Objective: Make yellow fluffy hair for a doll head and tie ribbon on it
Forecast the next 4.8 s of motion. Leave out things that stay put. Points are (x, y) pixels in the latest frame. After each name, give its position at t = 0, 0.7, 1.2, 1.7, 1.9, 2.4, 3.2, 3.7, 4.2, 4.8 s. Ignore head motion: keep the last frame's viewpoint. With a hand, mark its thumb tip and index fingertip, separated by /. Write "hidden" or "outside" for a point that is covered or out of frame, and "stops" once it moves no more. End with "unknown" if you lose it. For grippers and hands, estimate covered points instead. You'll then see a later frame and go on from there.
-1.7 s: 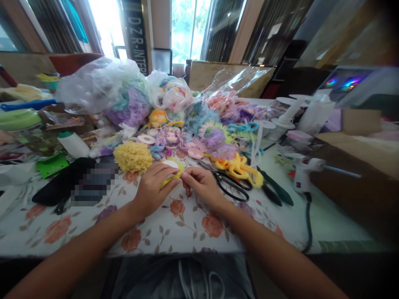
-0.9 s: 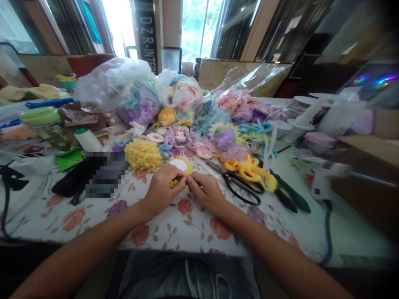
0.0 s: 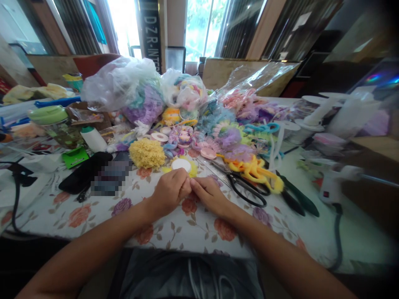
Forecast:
doll head with yellow fluffy hair: (182, 169) (185, 168) (187, 169) (184, 170) (185, 169) (182, 171) (186, 165) (182, 162) (177, 160) (182, 163)
black-handled scissors: (236, 180) (236, 180) (236, 180) (236, 180) (236, 180) (236, 180) (236, 180) (236, 180) (232, 177) (219, 151)
left hand: (187, 178)/(185, 188) (191, 173)/(193, 174) (187, 173)/(187, 179) (155, 276)/outside (175, 181)/(175, 185) (181, 166)/(174, 157) (185, 168)/(186, 159) (179, 163)/(182, 157) (175, 160)/(177, 153) (179, 164)/(182, 157)
right hand: (189, 179)/(196, 196) (193, 171)/(190, 189) (192, 175)/(191, 191) (198, 169)/(194, 185) (201, 168)/(202, 179) (192, 176)/(194, 165) (199, 168)/(198, 159) (213, 167)/(212, 161) (238, 183)/(246, 186) (211, 151)/(212, 161)

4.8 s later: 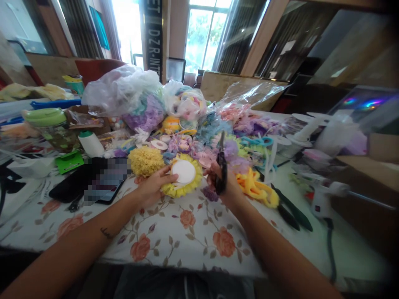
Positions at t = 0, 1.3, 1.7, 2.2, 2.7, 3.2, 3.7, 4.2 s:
doll head with yellow fluffy hair: (183, 174) (198, 179) (197, 179) (199, 178) (195, 183) (201, 178) (197, 184) (197, 178)
black-handled scissors: (221, 164) (220, 178) (220, 179) (223, 177) (216, 177) (224, 176) (217, 179) (220, 176)
left hand: (180, 175)/(182, 166) (189, 190)/(190, 188) (185, 186)/(185, 186) (180, 182)/(182, 179) (191, 177)/(192, 180) (191, 185)/(191, 179) (193, 183)/(192, 185) (192, 182)/(182, 163)
right hand: (213, 163)/(212, 173) (201, 177)/(211, 189) (200, 178)/(209, 188) (202, 175)/(211, 184) (195, 181)/(205, 186) (202, 176)/(211, 184) (196, 183)/(206, 188) (198, 179)/(208, 187)

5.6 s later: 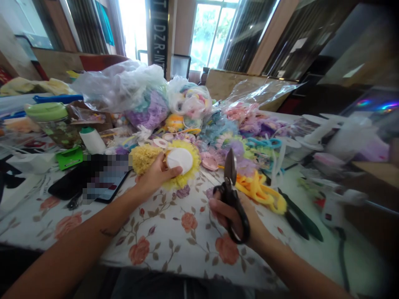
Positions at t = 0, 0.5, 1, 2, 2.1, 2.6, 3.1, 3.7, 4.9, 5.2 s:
doll head with yellow fluffy hair: (181, 163) (182, 164) (181, 164) (178, 163) (178, 162) (181, 165) (180, 165) (182, 167) (174, 156) (173, 156)
black-handled scissors: (230, 194) (208, 182) (207, 181) (212, 179) (213, 179) (206, 178) (206, 178) (205, 179) (217, 209) (215, 207)
left hand: (182, 167)/(176, 155) (185, 168)/(179, 156) (183, 166)/(183, 164) (183, 169)/(180, 158) (182, 168)/(179, 157) (186, 172)/(181, 160) (185, 170)/(183, 163) (187, 184)/(186, 164) (180, 172)/(175, 154) (180, 171)/(174, 153)
right hand: (207, 199)/(214, 213) (189, 184)/(190, 185) (187, 183)/(190, 184) (193, 180)/(194, 177) (193, 179)/(193, 176) (189, 180)/(193, 184) (188, 181)/(194, 185) (189, 182)/(193, 186) (205, 210)/(220, 226) (204, 209)/(217, 223)

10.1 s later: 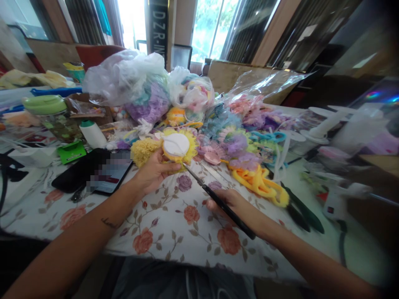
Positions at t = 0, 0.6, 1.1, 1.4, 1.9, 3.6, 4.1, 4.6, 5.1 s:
doll head with yellow fluffy hair: (178, 147) (177, 147) (177, 151) (179, 151) (173, 145) (185, 165) (185, 165) (185, 165) (189, 170)
black-handled scissors: (215, 198) (220, 199) (204, 183) (213, 186) stops
small yellow yarn scrap: hidden hidden hidden (174, 177) (180, 202) hidden hidden hidden hidden
left hand: (183, 166)/(179, 148) (182, 166)/(178, 145) (184, 161)/(178, 146) (185, 161)/(182, 150) (178, 155)/(175, 145) unknown
right hand: (203, 201)/(220, 210) (210, 207)/(224, 211) (203, 181)/(203, 180) (184, 172)/(184, 177) (187, 193)/(184, 189) (217, 174)/(214, 177) (217, 176)/(214, 178) (212, 186)/(213, 178) (214, 198)/(210, 181)

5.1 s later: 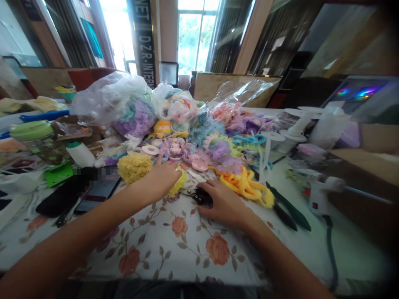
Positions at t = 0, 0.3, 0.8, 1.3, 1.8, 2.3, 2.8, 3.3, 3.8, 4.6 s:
doll head with yellow fluffy hair: (176, 180) (176, 179) (185, 183) (189, 188) (189, 188) (187, 186) (190, 184) (183, 193) (188, 204) (187, 196)
left hand: (169, 180)/(176, 185) (171, 171)/(173, 177) (181, 181)/(182, 170) (181, 190)/(183, 183) (170, 187)/(178, 187) (179, 185)/(182, 180) (183, 189)/(177, 196) (185, 198)/(182, 175) (179, 208)/(180, 183) (180, 199)/(176, 197)
right hand: (201, 206)/(196, 189) (202, 198)/(201, 185) (206, 183)/(195, 175) (194, 197)/(193, 183) (191, 195)/(193, 186) (193, 194)/(192, 185) (194, 190)/(205, 196) (198, 194)/(198, 181) (201, 213)/(200, 192) (187, 203)/(189, 195)

